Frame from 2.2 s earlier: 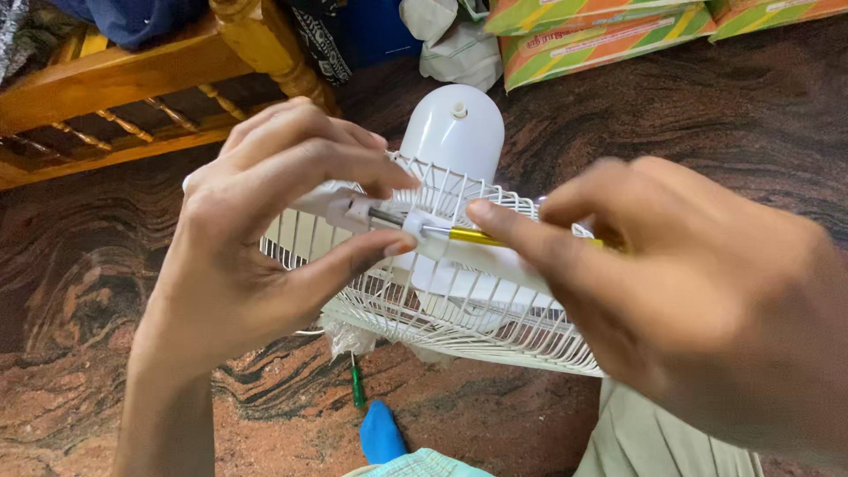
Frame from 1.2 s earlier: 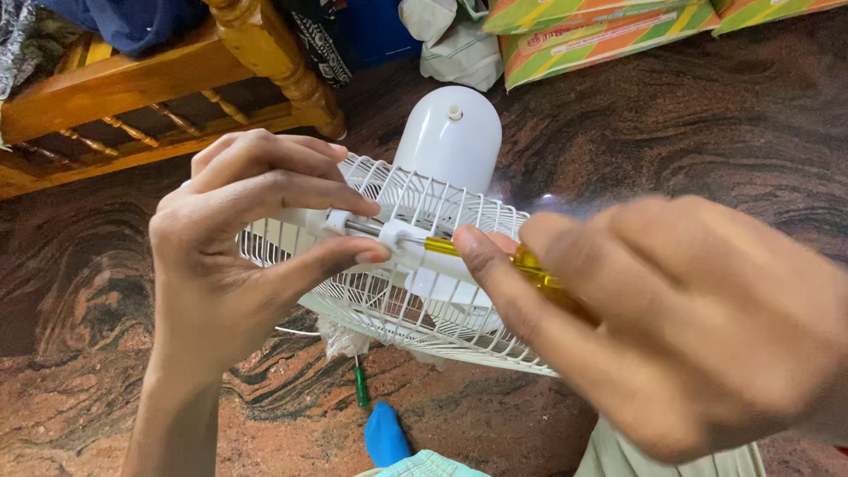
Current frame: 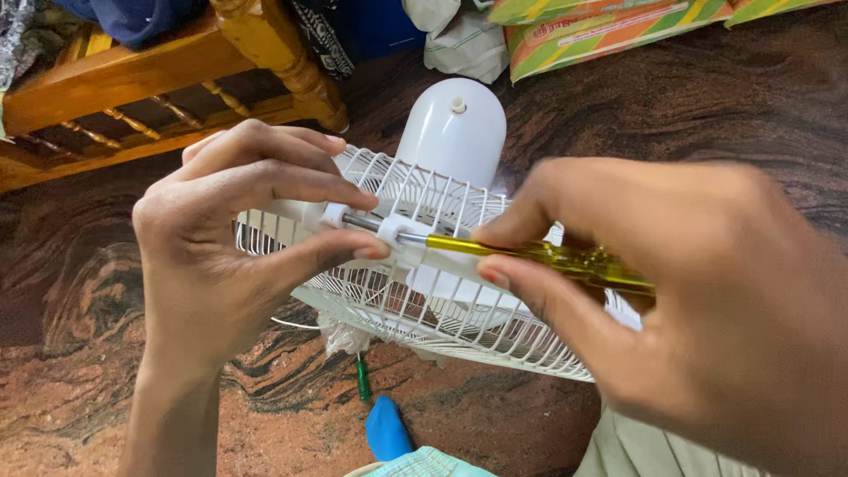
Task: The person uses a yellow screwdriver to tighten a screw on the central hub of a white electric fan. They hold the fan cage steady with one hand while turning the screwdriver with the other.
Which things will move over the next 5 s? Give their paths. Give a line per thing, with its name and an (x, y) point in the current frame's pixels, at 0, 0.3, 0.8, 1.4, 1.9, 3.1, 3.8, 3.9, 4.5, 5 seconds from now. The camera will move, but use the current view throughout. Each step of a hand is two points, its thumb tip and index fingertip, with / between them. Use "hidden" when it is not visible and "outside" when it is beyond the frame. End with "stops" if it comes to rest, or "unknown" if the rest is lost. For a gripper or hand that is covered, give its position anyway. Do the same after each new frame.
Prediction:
yellow screwdriver: (546, 258) (533, 269) (559, 292) (471, 252) (543, 242) (548, 285) (537, 274) stops
left hand: (379, 245)/(355, 195) (386, 252)/(360, 204) (386, 254)/(361, 201) (384, 245)/(357, 195) (382, 244)/(356, 193) (379, 253)/(365, 205) (374, 254)/(360, 198) (372, 255)/(359, 200) (370, 249)/(354, 201) (359, 245)/(344, 209)
right hand: (534, 294)/(535, 260) (500, 286)/(471, 235) (547, 268)/(531, 261) (477, 262)/(482, 239) (513, 309)/(508, 257) (542, 246)/(534, 270) (521, 242)/(504, 296) (521, 241)/(505, 294) (506, 229)/(495, 282) (535, 213)/(494, 285)

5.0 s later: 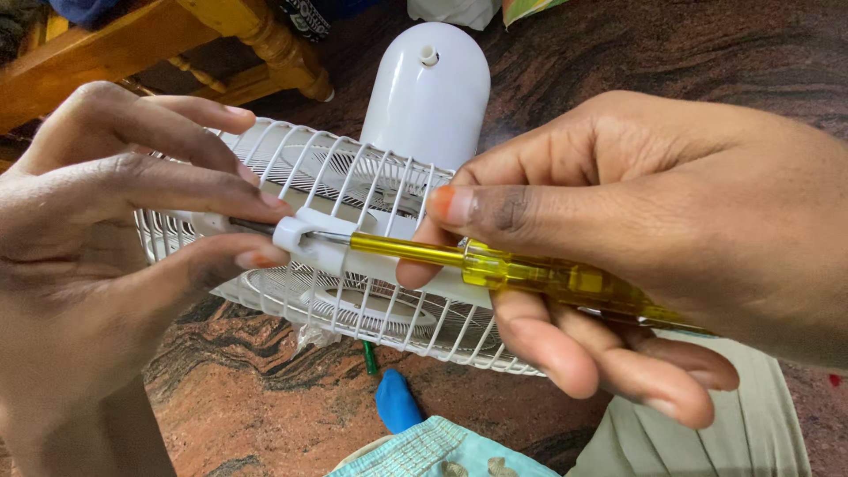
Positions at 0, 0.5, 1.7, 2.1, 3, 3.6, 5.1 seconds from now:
yellow screwdriver: (501, 268) (476, 274) (508, 268) (500, 262) (477, 287) (375, 246) (473, 263)
left hand: (287, 246)/(258, 205) (282, 240)/(255, 211) (282, 244)/(262, 210) (283, 257)/(270, 212) (292, 267)/(257, 197) (282, 265)/(249, 205) (268, 231)/(244, 190)
right hand: (486, 191)/(448, 283) (428, 242)/(427, 293) (426, 282)/(422, 244) (410, 285)/(400, 261) (471, 303)/(433, 240) (446, 305)/(382, 227) (462, 322)/(409, 286)

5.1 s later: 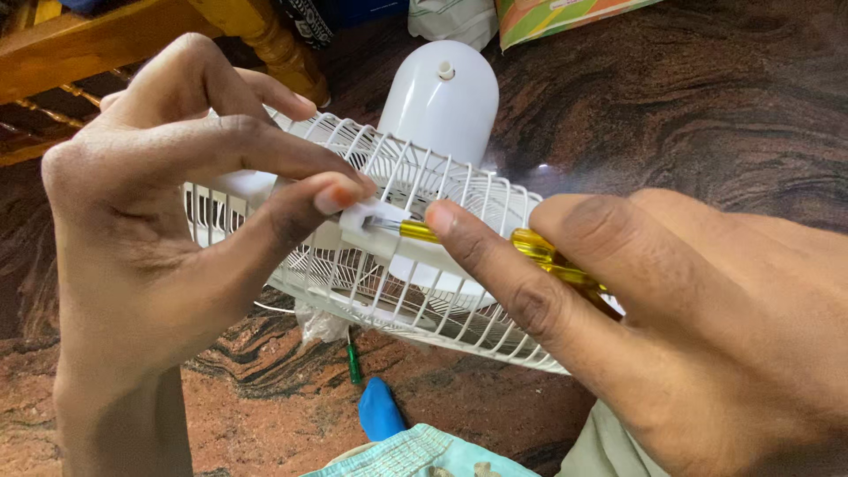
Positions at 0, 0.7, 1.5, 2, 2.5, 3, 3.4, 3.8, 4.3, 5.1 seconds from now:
yellow screwdriver: (533, 246) (481, 241) (560, 249) (560, 268) (563, 259) (562, 257) (498, 246) (563, 264) (493, 249) (558, 255)
left hand: (348, 203)/(333, 163) (343, 248)/(335, 158) (335, 219)/(330, 161) (337, 220)/(332, 169) (335, 232)/(331, 168) (343, 232)/(336, 165) (344, 230)/(338, 169) (336, 232)/(335, 170) (334, 226)/(333, 174) (338, 228)/(344, 179)
right hand: (517, 301)/(471, 265) (512, 289)/(474, 222) (539, 288)/(495, 227) (542, 318)/(504, 226) (552, 308)/(527, 249) (536, 305)/(533, 223) (543, 272)/(529, 229) (544, 287)/(484, 221) (536, 260)/(529, 202) (548, 313)/(551, 233)

